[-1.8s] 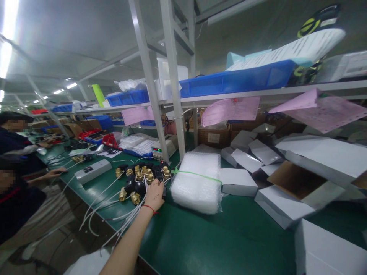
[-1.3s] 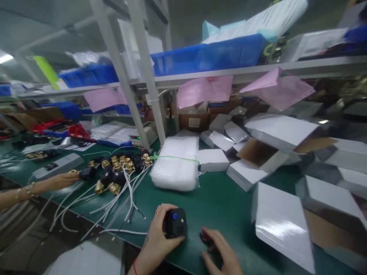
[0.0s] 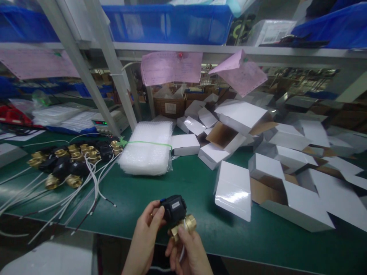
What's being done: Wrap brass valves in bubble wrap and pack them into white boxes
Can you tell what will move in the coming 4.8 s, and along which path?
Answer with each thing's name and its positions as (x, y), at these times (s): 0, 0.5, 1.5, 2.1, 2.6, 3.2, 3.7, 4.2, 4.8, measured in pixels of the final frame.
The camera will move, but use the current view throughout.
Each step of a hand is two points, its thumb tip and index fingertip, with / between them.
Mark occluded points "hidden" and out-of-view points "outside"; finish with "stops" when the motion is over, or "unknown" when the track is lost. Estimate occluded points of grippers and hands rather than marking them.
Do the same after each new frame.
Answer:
brass valve with black actuator and white cable: (178, 216) (170, 220) (166, 216) (166, 222) (152, 240) (145, 221) (137, 219) (145, 216) (155, 238)
left hand: (163, 205)/(161, 202) (172, 228)/(171, 198) (152, 206)/(158, 196) (148, 208)/(157, 197) (146, 213)/(157, 213) (145, 208)/(144, 206) (141, 210)/(137, 207) (137, 206)/(137, 204) (153, 218)/(151, 217)
right hand: (179, 224)/(167, 233) (179, 221)/(169, 260) (178, 219)/(166, 232) (177, 220)/(180, 225) (172, 229)/(177, 244) (161, 259)/(164, 270) (159, 262)/(164, 274) (164, 247)/(157, 252) (178, 220)/(167, 204)

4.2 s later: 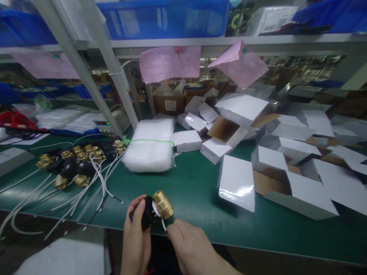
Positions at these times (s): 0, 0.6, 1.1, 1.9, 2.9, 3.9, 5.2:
brass valve with black actuator and white cable: (152, 210) (163, 230) (143, 214) (150, 212) (155, 215) (167, 211) (195, 198)
left hand: (144, 201)/(143, 199) (159, 211)/(158, 212) (140, 205)/(139, 204) (136, 203)/(140, 201) (156, 213)/(148, 209) (161, 203)/(162, 203) (160, 202)/(162, 206)
right hand: (171, 238)/(164, 244) (184, 213)/(172, 198) (164, 255)/(162, 260) (164, 228)/(160, 235) (167, 220)/(170, 229) (171, 218)/(166, 217) (203, 201)/(199, 197)

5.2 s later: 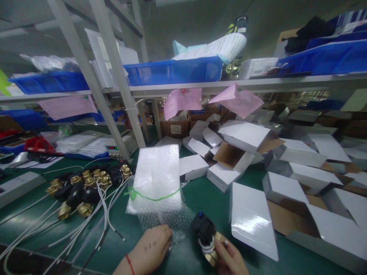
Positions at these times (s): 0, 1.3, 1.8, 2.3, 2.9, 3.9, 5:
brass valve with black actuator and white cable: (206, 237) (218, 266) (201, 261) (192, 254) (189, 249) (209, 256) hidden
clear bubble wrap bag: (166, 223) (158, 253) (175, 269) (210, 274) (222, 269) (240, 265) outside
small white cardboard box: (252, 218) (252, 218) (252, 218) (252, 218) (252, 218) (252, 218) (224, 221)
left hand: (167, 240)/(168, 246) (185, 265)/(186, 273) outside unknown
right hand: (216, 243)/(210, 235) outside/(221, 254) (205, 272)/(199, 252) (203, 265)/(198, 243) (247, 262)/(238, 247) outside outside

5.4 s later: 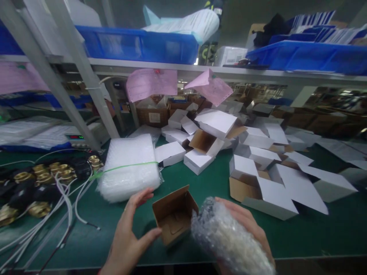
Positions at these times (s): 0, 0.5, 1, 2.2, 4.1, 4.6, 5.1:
brass valve with black actuator and white cable: (16, 204) (16, 204) (16, 204) (16, 204) (24, 205) (36, 210) (97, 235)
clear bubble wrap bag: (228, 238) (168, 224) (164, 223) hidden hidden hidden hidden
small white cardboard box: (175, 215) (175, 217) (175, 218) (173, 239) (229, 188) stops
left hand: (164, 222)/(152, 192) (163, 238)/(155, 207) (157, 240)/(149, 206) (155, 251)/(157, 224) (53, 193)/(39, 189) (51, 210)/(41, 201) (107, 237)/(92, 226)
right hand: (216, 241)/(221, 211) (175, 229)/(170, 218) (171, 238)/(174, 235) (172, 268)/(164, 232) unknown

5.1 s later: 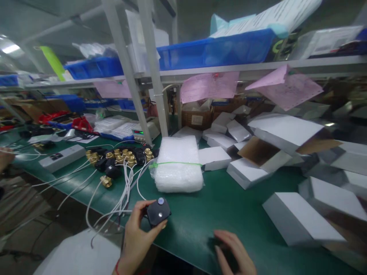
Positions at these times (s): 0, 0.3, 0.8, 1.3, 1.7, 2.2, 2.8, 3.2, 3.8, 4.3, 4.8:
brass valve with black actuator and white cable: (157, 213) (209, 230) (233, 232) (243, 230) (242, 231) (241, 236) (211, 244) (206, 241) (218, 238) (210, 248) (200, 235)
left hand: (162, 217)/(151, 204) (205, 236)/(191, 221) (213, 241)/(205, 219) (221, 243)/(209, 220) (217, 244)/(205, 221) (219, 255)/(209, 228) (186, 219)/(194, 220) (188, 222)/(203, 226) (196, 224)/(196, 218) (196, 234)/(193, 227) (188, 228)/(181, 219)

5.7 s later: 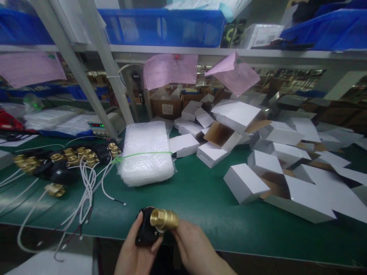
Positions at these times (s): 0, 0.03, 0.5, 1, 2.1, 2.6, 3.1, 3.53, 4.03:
brass valve with black actuator and white cable: (155, 224) (155, 222) (165, 221) (165, 221) (164, 222) (189, 216) (196, 213) (204, 207) (182, 216)
clear bubble wrap bag: hidden hidden hidden hidden hidden hidden (144, 174) (149, 208) (157, 221)
right hand: (176, 229)/(168, 234) (178, 228)/(169, 231) (171, 223)/(171, 234) (175, 225)/(178, 238) (177, 221)/(183, 221) (194, 221)/(190, 217) (205, 215)/(198, 210) (214, 209)/(204, 209) (191, 226)/(186, 215)

